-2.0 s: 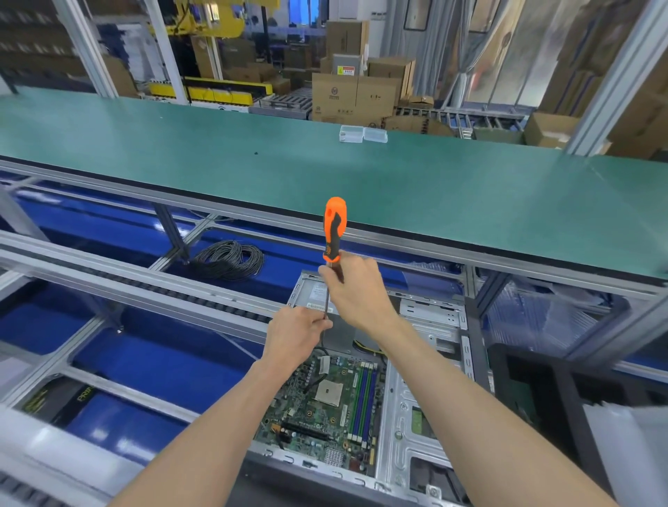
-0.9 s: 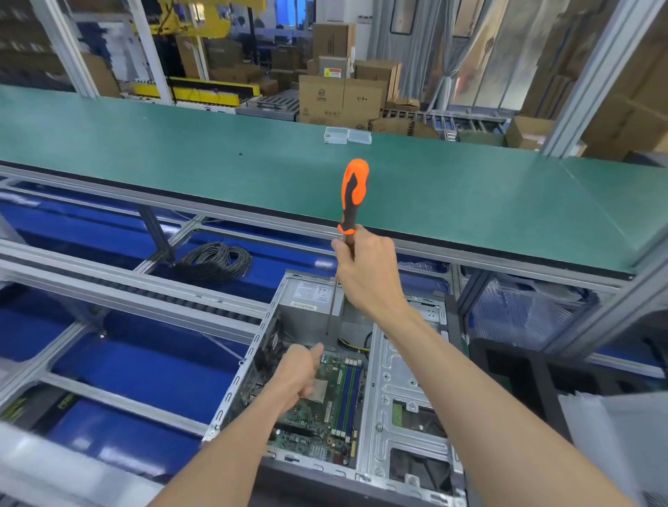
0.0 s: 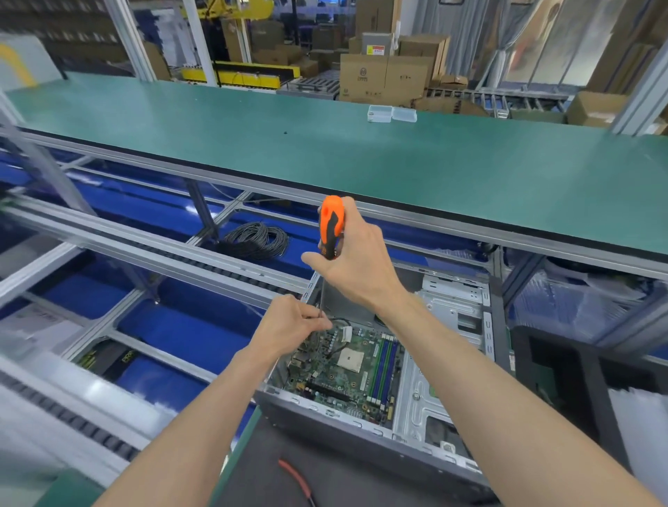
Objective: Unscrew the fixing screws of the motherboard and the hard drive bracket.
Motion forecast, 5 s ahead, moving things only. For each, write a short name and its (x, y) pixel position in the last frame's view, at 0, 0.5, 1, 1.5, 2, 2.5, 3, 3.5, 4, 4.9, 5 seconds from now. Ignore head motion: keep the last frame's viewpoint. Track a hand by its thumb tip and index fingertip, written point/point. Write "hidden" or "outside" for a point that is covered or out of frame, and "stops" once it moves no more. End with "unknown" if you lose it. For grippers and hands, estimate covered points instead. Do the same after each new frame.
long orange and black screwdriver: (328, 254) (288, 284) (289, 272) (279, 300) (282, 300) (281, 302) (283, 311) (283, 313) (286, 310) stops
left hand: (330, 321)/(329, 322) (304, 340)/(300, 343) (301, 333)/(299, 336) (300, 345)/(298, 350) (300, 345)/(300, 349) (298, 340)/(299, 343) (297, 342)/(298, 345) (297, 346)/(298, 345) (295, 346)/(298, 344) (300, 346)/(300, 345) (301, 346)/(301, 344)
right hand: (302, 250)/(325, 220) (268, 269)/(277, 245) (265, 251)/(280, 226) (255, 289)/(264, 265) (259, 288)/(270, 264) (252, 283)/(271, 266) (258, 285)/(274, 285) (280, 298)/(272, 293) (280, 306)/(270, 295) (263, 299)/(287, 281) (267, 289)/(285, 281)

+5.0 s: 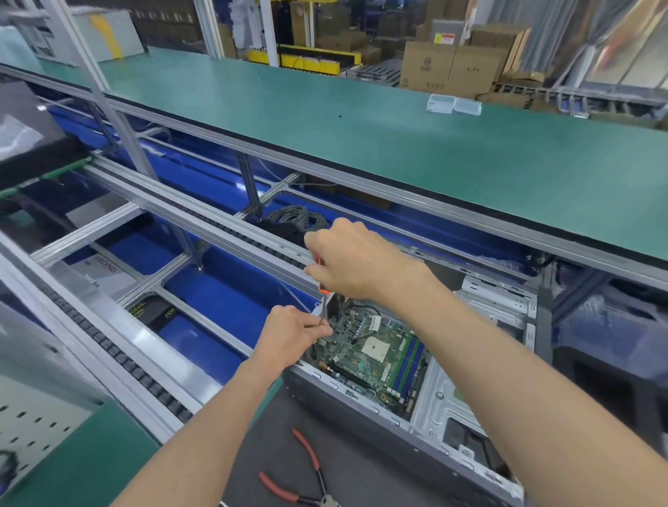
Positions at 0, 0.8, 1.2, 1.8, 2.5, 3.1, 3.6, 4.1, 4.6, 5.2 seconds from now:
long orange and black screwdriver: (325, 286) (329, 286) (329, 287) (330, 287) (329, 282) (360, 247) (385, 218) (380, 239) (346, 276) (366, 245)
left hand: (330, 325)/(330, 324) (329, 323)/(330, 325) (330, 324)/(334, 328) (328, 325)/(331, 327) (327, 326)/(332, 326) (339, 329)/(331, 320) (368, 330)/(347, 338) (351, 300)/(348, 297) (341, 309)/(336, 305) (341, 331)/(331, 319)
right hand: (305, 261)/(323, 257) (311, 267)/(317, 256) (317, 272)/(309, 262) (305, 273)/(321, 255) (315, 278)/(309, 239) (336, 224)/(353, 200) (364, 185)/(386, 166) (366, 209)/(388, 188) (326, 258)/(341, 235) (348, 221)/(368, 197)

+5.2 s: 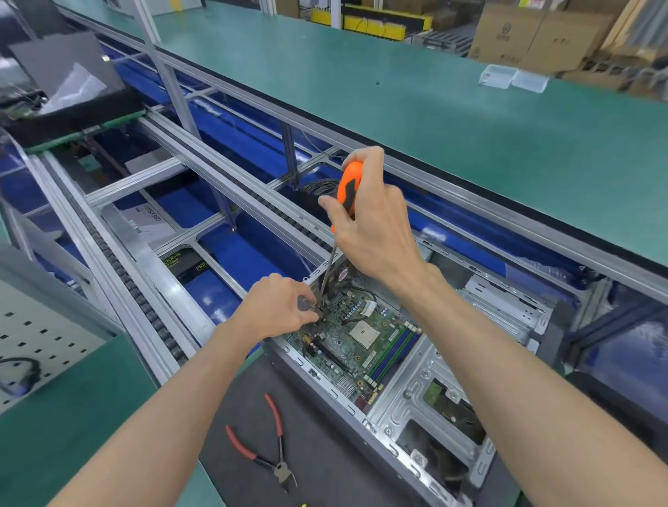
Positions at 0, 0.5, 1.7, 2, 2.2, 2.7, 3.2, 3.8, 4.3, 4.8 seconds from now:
long orange and black screwdriver: (340, 224) (370, 197) (349, 218) (310, 241) (301, 248) (288, 256) (282, 258) (279, 267) (284, 271) (280, 274)
left hand: (321, 310)/(315, 296) (341, 326)/(323, 313) (325, 263)/(311, 277) (317, 291)/(314, 286) (306, 297)/(302, 293) (295, 301)/(296, 298) (293, 301)/(294, 298) (294, 307)/(290, 304) (291, 310)/(292, 308) (291, 318)/(292, 315)
right hand: (324, 195)/(348, 170) (349, 162)/(379, 133) (332, 181)/(358, 158) (288, 222)/(311, 196) (279, 231)/(300, 204) (265, 243)/(285, 215) (259, 245)/(278, 216) (240, 239)/(269, 228) (257, 231)/(280, 228) (269, 255)/(267, 248)

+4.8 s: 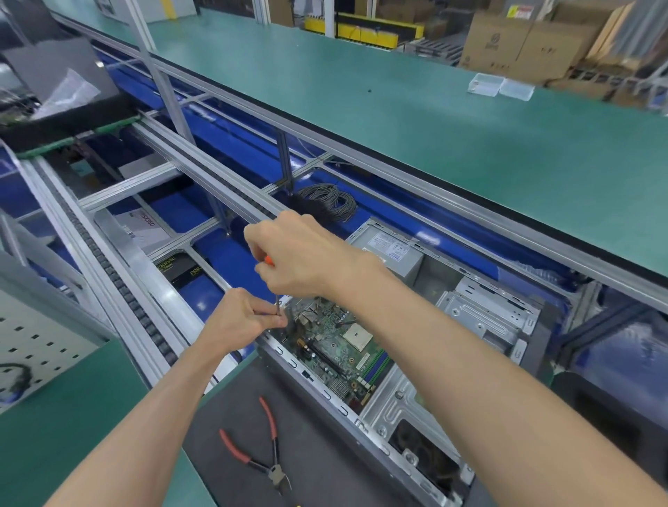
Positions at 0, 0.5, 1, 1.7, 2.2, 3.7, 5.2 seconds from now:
right hand: (263, 258)/(261, 251) (276, 271)/(259, 260) (256, 262)/(277, 248) (285, 270)/(268, 260) (263, 265)/(281, 246) (279, 276)/(267, 256) (278, 266)/(265, 246)

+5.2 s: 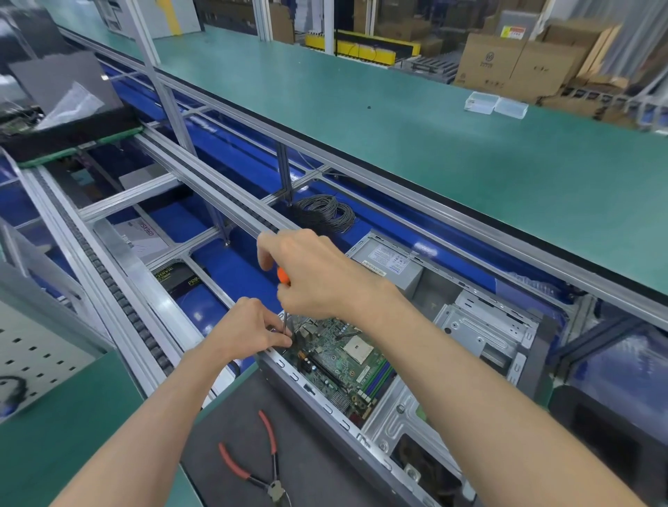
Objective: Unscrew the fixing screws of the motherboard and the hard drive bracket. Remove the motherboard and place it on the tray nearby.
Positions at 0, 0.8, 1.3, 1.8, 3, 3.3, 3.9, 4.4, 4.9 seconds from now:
long orange and black screwdriver: (284, 291) (331, 248) (405, 205) (422, 191) (392, 255) (388, 402) (307, 460) (320, 459) (320, 459)
left hand: (291, 342)/(291, 338) (333, 309)/(326, 311) (374, 353)/(356, 339) (366, 318)/(344, 342) (353, 328)/(321, 346) (310, 306)/(282, 329) (362, 364)/(319, 383) outside outside
right hand: (282, 280)/(270, 261) (315, 237)/(327, 246) (399, 184)/(416, 206) (421, 162)/(434, 186) (337, 256)/(362, 248) (343, 401)/(365, 382) (295, 501)/(299, 485) outside/(349, 500) outside

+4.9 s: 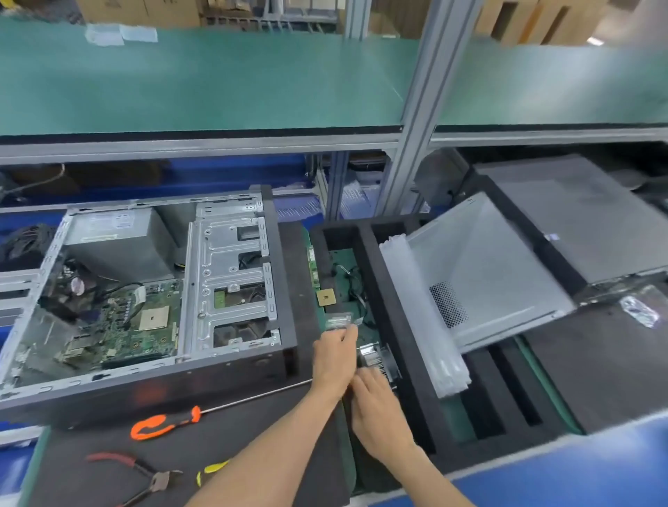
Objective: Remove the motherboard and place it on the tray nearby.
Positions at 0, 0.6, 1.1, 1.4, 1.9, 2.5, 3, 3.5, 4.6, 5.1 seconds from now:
left hand: (352, 323)/(347, 353) (337, 327)/(358, 334) (339, 334)/(362, 330) (342, 354)/(367, 331) (290, 435)/(315, 401) (299, 416)/(310, 403) (303, 367)/(300, 368) (143, 309)/(144, 306) (170, 309)/(178, 305) (181, 314)/(171, 317)
right hand: (358, 400)/(345, 388) (375, 359)/(359, 350) (361, 362)/(350, 348) (358, 366)/(346, 352) (353, 365)/(348, 351) (357, 363)/(348, 350) (358, 309)/(347, 299) (224, 273)/(206, 261) (163, 286)/(166, 282) (165, 284)/(171, 270)

